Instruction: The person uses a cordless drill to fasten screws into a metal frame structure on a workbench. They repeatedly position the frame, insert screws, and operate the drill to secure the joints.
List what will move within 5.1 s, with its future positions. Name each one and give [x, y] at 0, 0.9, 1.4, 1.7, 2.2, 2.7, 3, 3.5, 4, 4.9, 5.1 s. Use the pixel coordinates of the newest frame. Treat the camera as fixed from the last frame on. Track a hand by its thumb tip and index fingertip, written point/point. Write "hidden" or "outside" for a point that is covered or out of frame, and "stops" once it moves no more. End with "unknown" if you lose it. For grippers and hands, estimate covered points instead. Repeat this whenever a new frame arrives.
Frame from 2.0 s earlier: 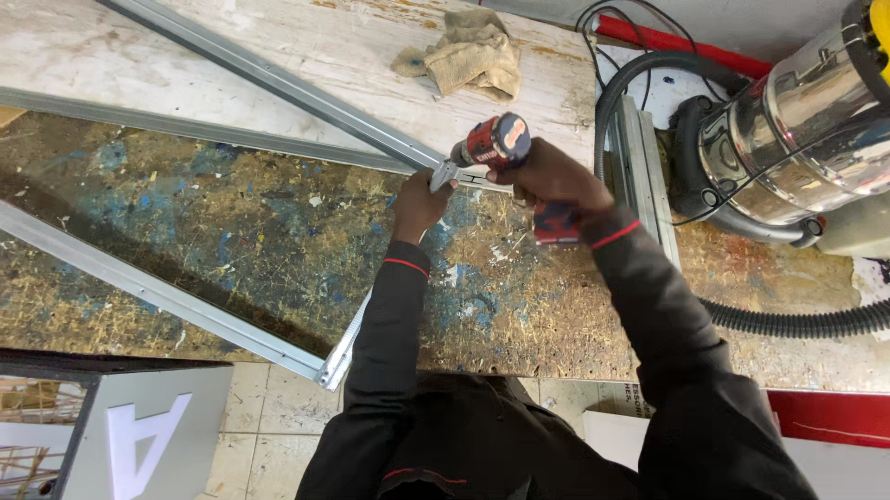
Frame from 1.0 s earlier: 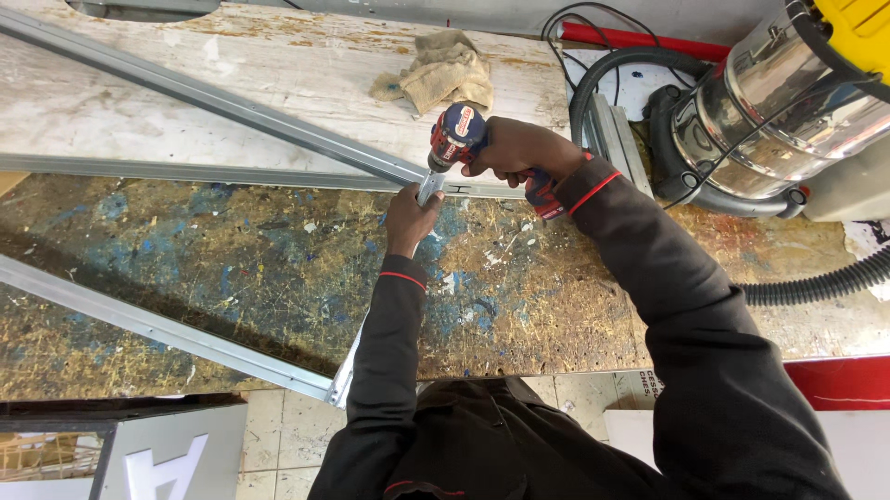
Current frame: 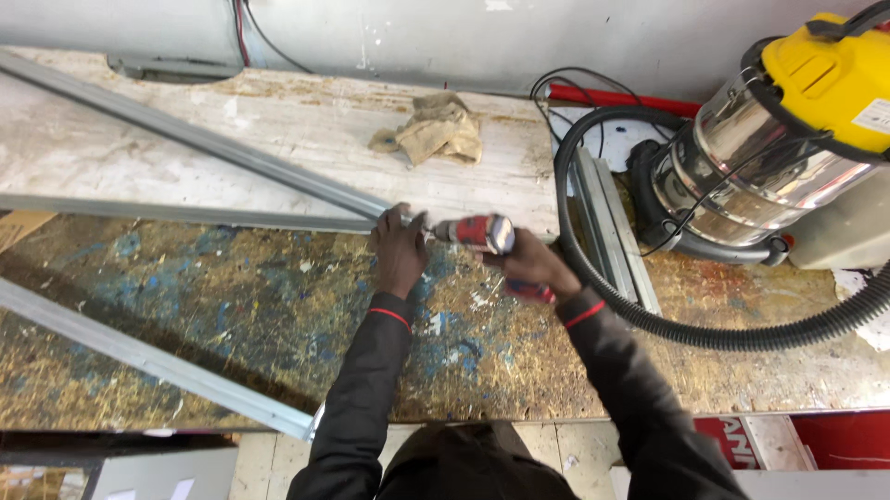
red and blue cordless drill: [489, 242] [562, 287] stops
short aluminium bar: [318, 417] [389, 302] [389, 302] [374, 318] [398, 303] [451, 299] [480, 271] [474, 260] [666, 249] [607, 202] [613, 208]
left hand: [418, 229]/[423, 212] [481, 275]/[480, 258] [321, 326]/[310, 318] [315, 369]/[305, 358] [323, 352]/[318, 363] [339, 337]/[329, 357] [343, 332]/[334, 352] [406, 327]/[402, 321] [479, 308]/[481, 304] [494, 341]/[490, 338] [495, 343]/[493, 339]
right hand: [467, 253]/[486, 249] [532, 298]/[539, 291] [513, 353]/[522, 350] [353, 331]/[380, 317] [376, 316]/[389, 305] [437, 313]/[459, 283] [464, 294]/[493, 266] [446, 286]/[477, 262] [647, 250]/[658, 199] [595, 233]/[619, 201] [587, 213]/[618, 182]

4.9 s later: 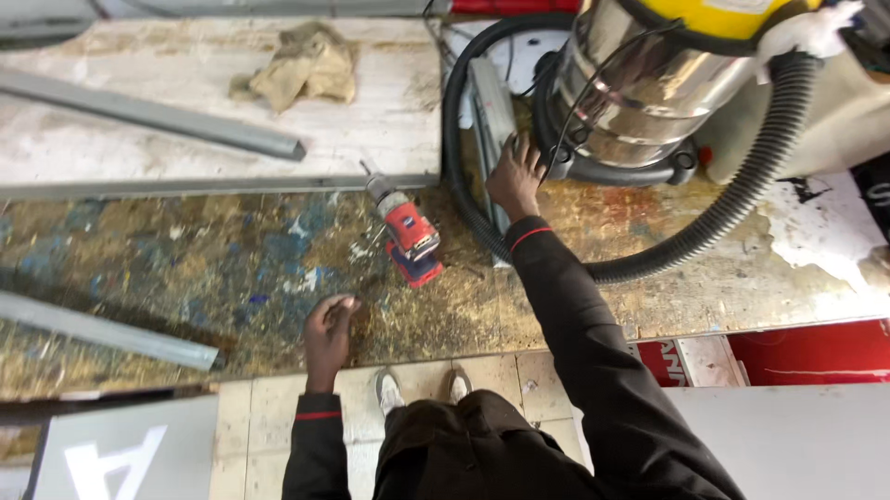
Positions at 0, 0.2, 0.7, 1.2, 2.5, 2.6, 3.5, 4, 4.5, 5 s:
red and blue cordless drill: [409, 236] [409, 236] [409, 236] [409, 236] [371, 240] [348, 238] outside outside outside outside
short aluminium bar: [499, 139] [485, 147] [496, 158] [496, 158] [496, 158] [496, 158] hidden hidden hidden hidden
long aluminium rail: [21, 308] [21, 308] [21, 308] outside [3, 303] outside outside outside outside outside
left hand: [347, 303]/[353, 299] [349, 305]/[356, 300] [219, 323]/[230, 317] [110, 323]/[51, 346] [223, 330]/[212, 327] [207, 346]/[198, 329] outside outside outside outside
right hand: [487, 175]/[511, 137] [453, 156]/[484, 117] [308, 306]/[304, 297] [269, 308]/[264, 296] [357, 250]/[366, 261] [332, 255]/[344, 266] outside outside outside outside

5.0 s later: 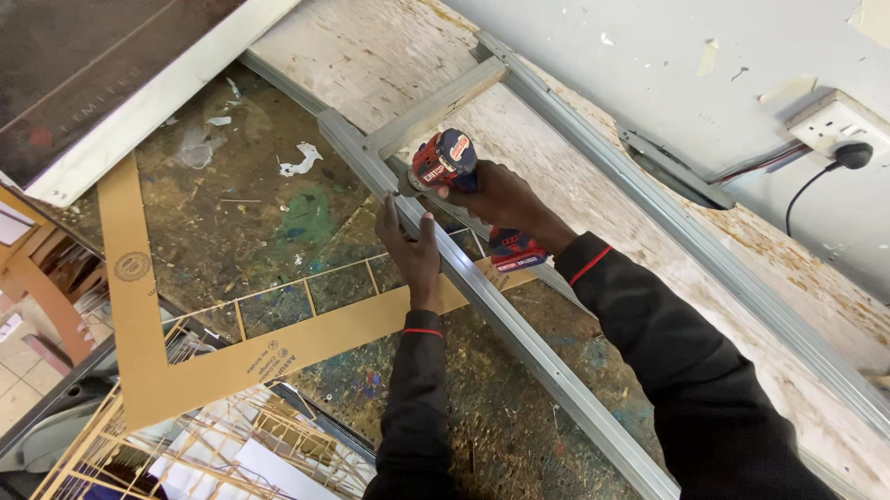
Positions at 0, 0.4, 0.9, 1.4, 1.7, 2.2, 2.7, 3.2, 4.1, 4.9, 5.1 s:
red and blue cordless drill: [452, 169] [458, 164] [453, 166] [446, 161] [436, 159] [437, 165] [440, 166] [444, 165] [451, 176] stops
left hand: [427, 211]/[385, 189] [430, 211]/[385, 185] [428, 209]/[386, 184] [424, 208]/[391, 183] [422, 208]/[391, 186] [419, 208]/[391, 187] [421, 208]/[390, 185] [421, 208]/[391, 183] [394, 150]/[410, 135] [396, 192]/[406, 172] [394, 192]/[399, 174]
right hand: [446, 197]/[466, 199] [446, 190]/[468, 201] [444, 192]/[471, 200] [447, 200]/[460, 195] [449, 196]/[462, 196] [448, 200]/[458, 198] [450, 200]/[461, 194] [446, 202]/[463, 193] [443, 214]/[454, 197] stops

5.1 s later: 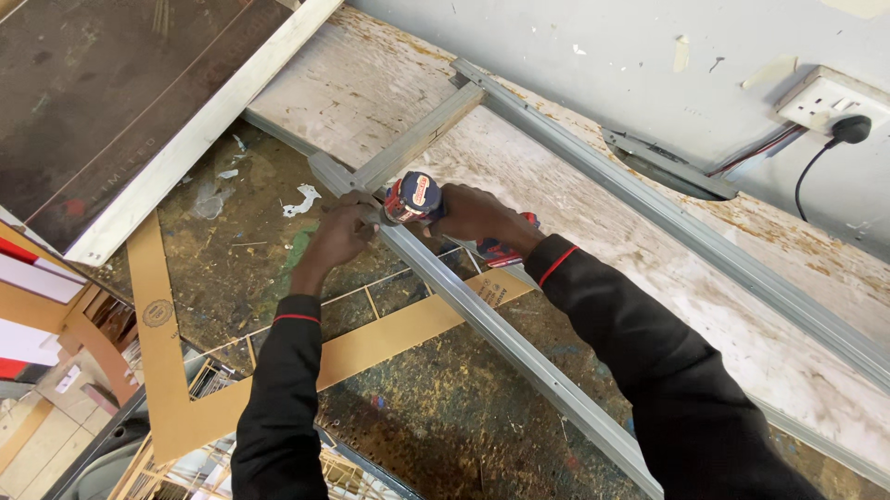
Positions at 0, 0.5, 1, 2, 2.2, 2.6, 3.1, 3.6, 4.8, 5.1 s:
thin wooden stick: hidden hidden hidden [371, 276] [373, 295] [361, 284] [369, 298] [365, 239] [378, 232] [379, 231]
left hand: [380, 221]/[383, 204] [375, 227]/[374, 227] [370, 248]/[375, 243] [373, 267]/[366, 273] [358, 266]/[355, 272] [346, 259]/[351, 272] [368, 309]/[365, 305] [359, 253]/[366, 242] [370, 238]/[375, 217] [369, 237]/[381, 218]

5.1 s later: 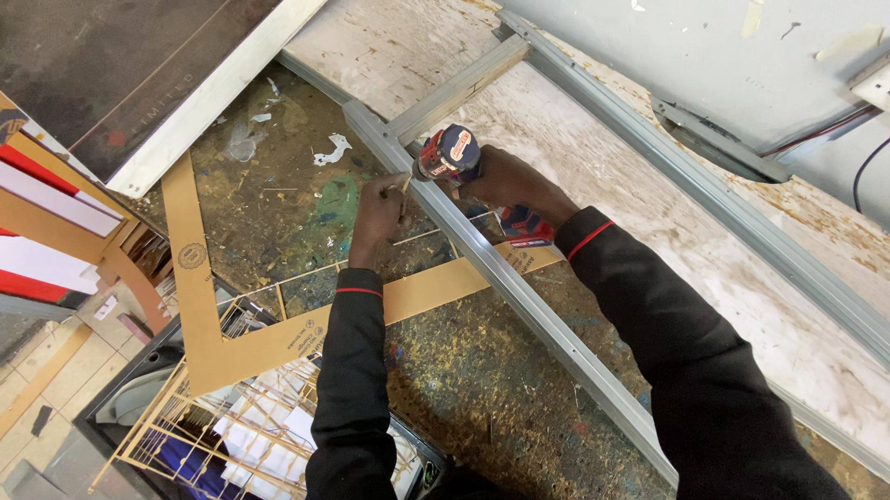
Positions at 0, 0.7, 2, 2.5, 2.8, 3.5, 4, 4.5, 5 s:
red and blue cordless drill: [456, 158] [450, 153] [449, 152] [448, 151] [457, 141] [454, 145] [446, 143] [447, 134] [447, 134]
right hand: [453, 188]/[469, 184] [448, 183]/[468, 178] [447, 180]/[471, 182] [444, 187]/[467, 177] [453, 171]/[471, 172] [453, 175]/[473, 180] [448, 174]/[465, 179] stops

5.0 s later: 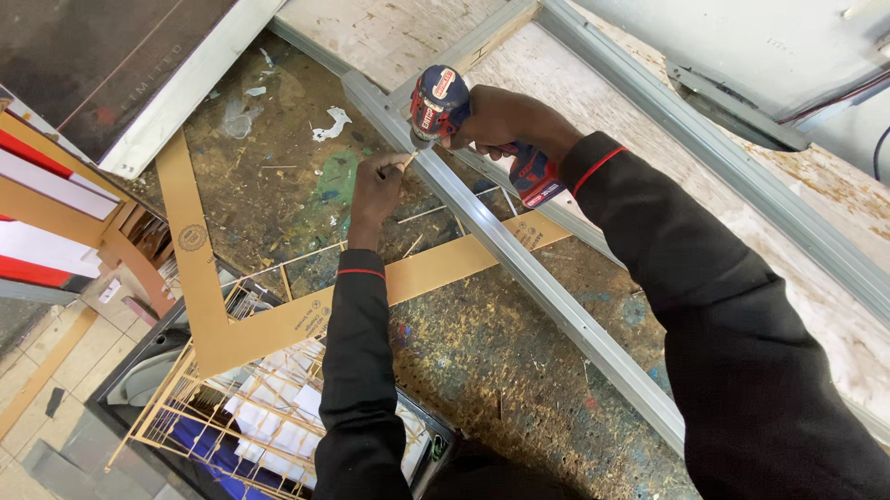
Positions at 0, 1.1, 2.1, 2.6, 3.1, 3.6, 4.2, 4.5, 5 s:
red and blue cordless drill: [446, 108] [446, 111] [460, 106] [465, 106] [455, 112] [448, 111] [463, 110] [482, 108] [476, 114]
left hand: [401, 164]/[412, 156] [400, 166]/[413, 158] [401, 166]/[415, 158] [402, 164]/[415, 156] [401, 160]/[400, 177] [402, 160]/[404, 178] [406, 157]/[406, 179] [408, 154]/[405, 178] [405, 151]/[408, 170]
right hand: [447, 145]/[468, 145] [447, 148]/[468, 146] [456, 143]/[472, 144] [461, 144]/[470, 144] [457, 152]/[476, 156] [452, 151]/[469, 148] [460, 150]/[481, 150] [471, 146]/[481, 151] [467, 148]/[483, 149]

